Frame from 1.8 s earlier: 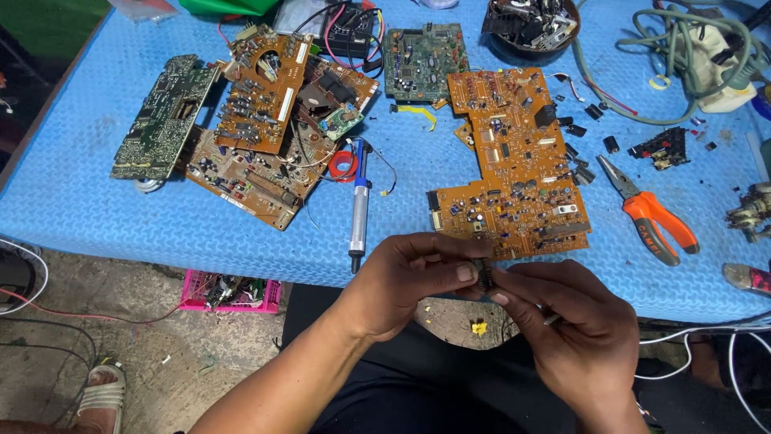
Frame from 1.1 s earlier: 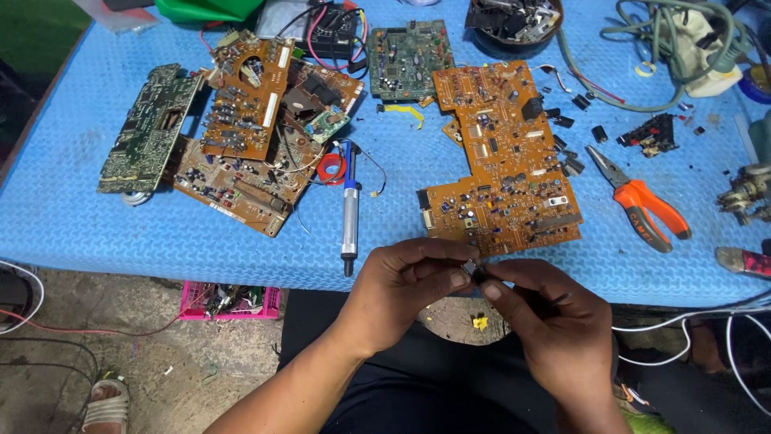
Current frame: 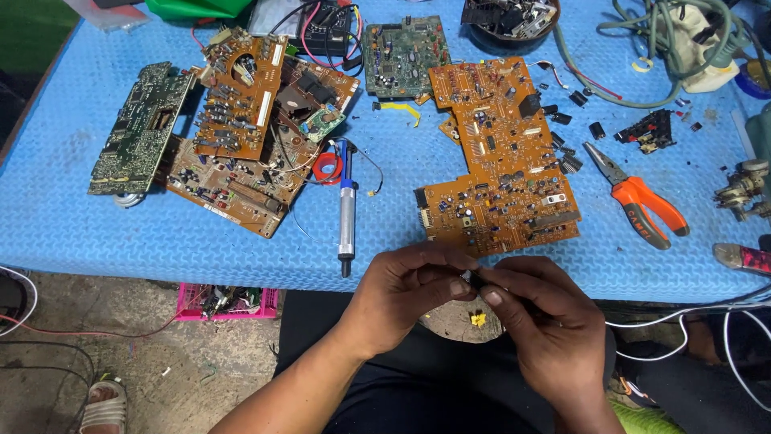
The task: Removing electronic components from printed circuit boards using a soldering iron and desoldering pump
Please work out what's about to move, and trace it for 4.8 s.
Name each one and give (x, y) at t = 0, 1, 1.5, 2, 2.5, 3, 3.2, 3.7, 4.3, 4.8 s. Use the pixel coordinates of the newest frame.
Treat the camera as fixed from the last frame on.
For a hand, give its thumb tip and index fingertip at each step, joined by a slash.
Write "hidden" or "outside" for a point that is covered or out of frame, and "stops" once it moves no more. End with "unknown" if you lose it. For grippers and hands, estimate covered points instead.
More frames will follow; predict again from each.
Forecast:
thin screwdriver with dark handle: hidden (715, 172) (614, 151) (585, 153) (569, 160) (562, 157) (567, 160) (689, 96) (617, 85) (651, 152)
bunch of small black and silver components: (567, 162) (567, 162) (567, 162) (568, 157) (569, 159) (574, 159) (579, 163) (664, 113) (631, 113) (606, 113)
left hand: (462, 287)/(473, 266) (463, 247)/(452, 206) (476, 250)/(453, 186) (437, 225)/(450, 176) (433, 229)/(448, 180) (435, 231)/(455, 188) (437, 232)/(455, 190) (436, 229)/(449, 196) (438, 230)/(449, 198) (495, 261)/(452, 174)
right hand: (488, 292)/(487, 271) (665, 173)/(671, 157) (593, 160)/(592, 152) (580, 169)/(574, 141) (560, 172)/(566, 142) (561, 176)/(565, 163) (561, 176)/(558, 155) (655, 115)/(643, 109) (607, 108)/(602, 103) (612, 164)/(602, 168)

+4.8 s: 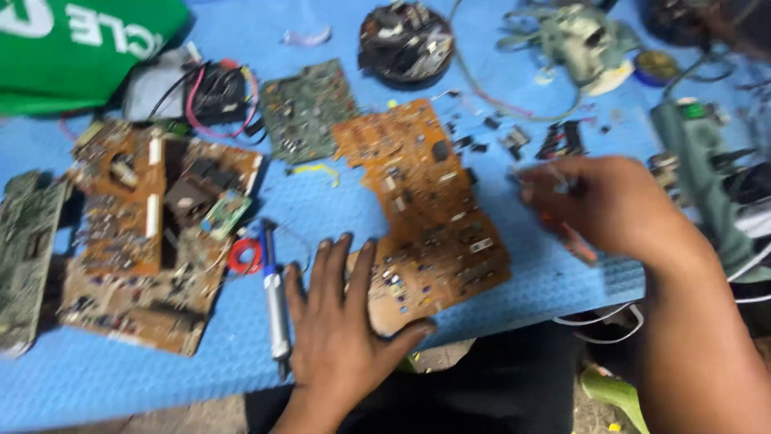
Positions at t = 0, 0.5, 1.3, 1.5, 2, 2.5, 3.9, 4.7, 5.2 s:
large L-shaped orange and green circuit board: (425, 203) (422, 202) (426, 200) (440, 183) (453, 172) (457, 168) (488, 134) (391, 214) (391, 229)
thin screwdriver with dark handle: (559, 178) (523, 256) (522, 237) (558, 241) (589, 262) hidden (652, 300) (475, 412) hidden
left hand: (433, 325)/(370, 244) (410, 325)/(350, 239) (385, 335)/(353, 240) (381, 329)/(357, 244) (370, 317)/(359, 246) (370, 314)/(359, 251) (466, 301)/(454, 219) (413, 284)/(382, 314) (353, 270)/(364, 253)
right hand: (527, 196)/(520, 198) (488, 281)/(494, 228) (492, 277)/(497, 232) (508, 256)/(514, 236) (523, 264)/(527, 237) (530, 273)/(530, 239) (570, 273)/(574, 237) (453, 349)/(441, 336) (515, 289)/(534, 241)

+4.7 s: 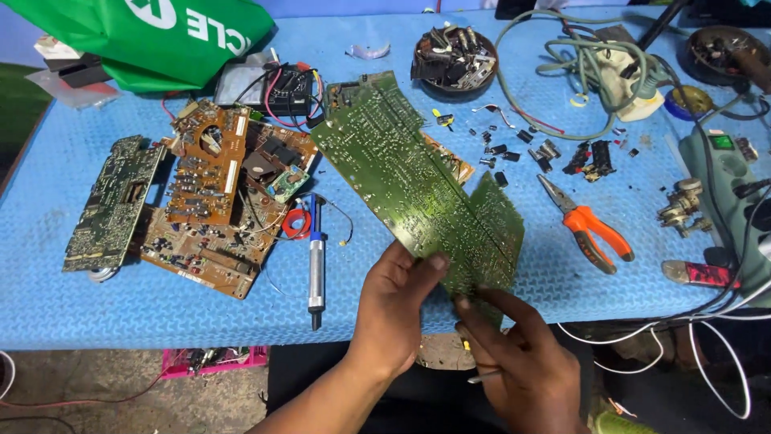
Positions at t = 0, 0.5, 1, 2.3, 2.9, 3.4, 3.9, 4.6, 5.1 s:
large L-shaped orange and green circuit board: (428, 199) (423, 219) (438, 202) (433, 201) (430, 204) (424, 209) (456, 183) (503, 168) (501, 175)
left hand: (440, 260)/(410, 281) (387, 247)/(398, 236) (377, 241)/(392, 233) (382, 248)/(395, 240) (374, 249)/(386, 240) (387, 250)/(392, 241) (428, 270)/(451, 215) (434, 245)/(437, 199) (453, 261)/(444, 198)
right hand: (469, 324)/(461, 306) (532, 278)/(554, 236) (556, 286)/(589, 241) (531, 277)/(564, 228) (537, 286)/(572, 239) (523, 298)/(556, 248) (510, 300)/(533, 276) (576, 293)/(557, 326) (543, 299)/(564, 271)

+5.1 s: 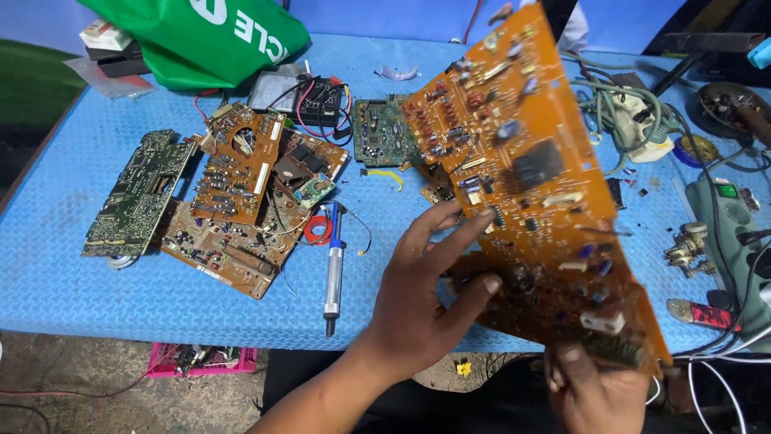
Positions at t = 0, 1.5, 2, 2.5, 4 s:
large L-shaped orange and green circuit board: (536, 203) (449, 250) (456, 250) (457, 256) (447, 266)
left hand: (491, 281)/(487, 219) (410, 264)/(418, 257) (418, 268)/(422, 259) (406, 261)/(419, 255) (387, 248)/(374, 229)
right hand: (565, 326)/(586, 301) (535, 326)/(570, 278) (534, 325)/(569, 277) (546, 334)/(582, 286) (541, 262)/(534, 237)

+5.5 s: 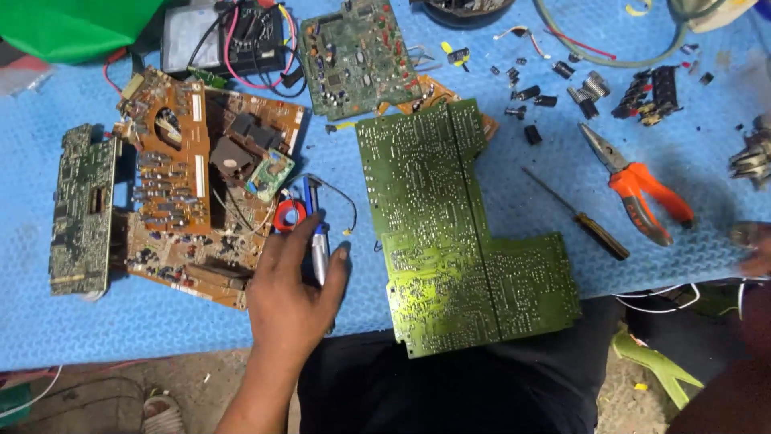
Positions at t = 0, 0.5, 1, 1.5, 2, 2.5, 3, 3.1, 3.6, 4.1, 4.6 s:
blue and silver desoldering pump: (319, 245) (338, 278) (331, 267) (362, 157) (362, 94) (372, 93) (411, 113) (418, 121) (406, 118) stops
blue-handled soldering iron: hidden (612, 303) (557, 305) (553, 303) (574, 292) (605, 300) (574, 296) (566, 290) (560, 282) stops
left hand: (339, 251)/(320, 214) (324, 279)/(314, 219) (305, 239)/(319, 203) (358, 116)/(368, 98) (349, 57)/(387, 39) outside/(332, 68) (398, 79)/(395, 54) (412, 88)/(402, 54) (402, 87)/(392, 61) stops

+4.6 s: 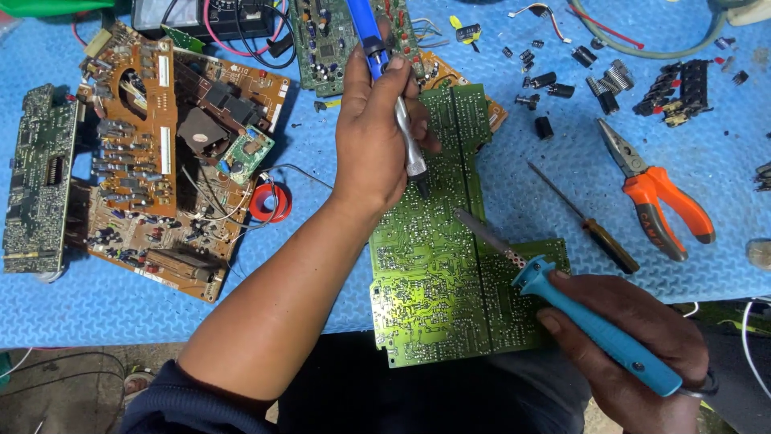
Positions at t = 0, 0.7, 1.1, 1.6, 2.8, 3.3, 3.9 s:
blue and silver desoldering pump: (393, 96) (394, 97) (407, 96) (432, 110) (336, 94) (376, 90) (416, 103)
left hand: (400, 64)/(387, 25) (401, 65)/(388, 27) (410, 66)/(420, 28) (449, 88)/(460, 70) (233, 7)/(327, 106) (362, 40)/(391, 26) (425, 72)/(415, 20)

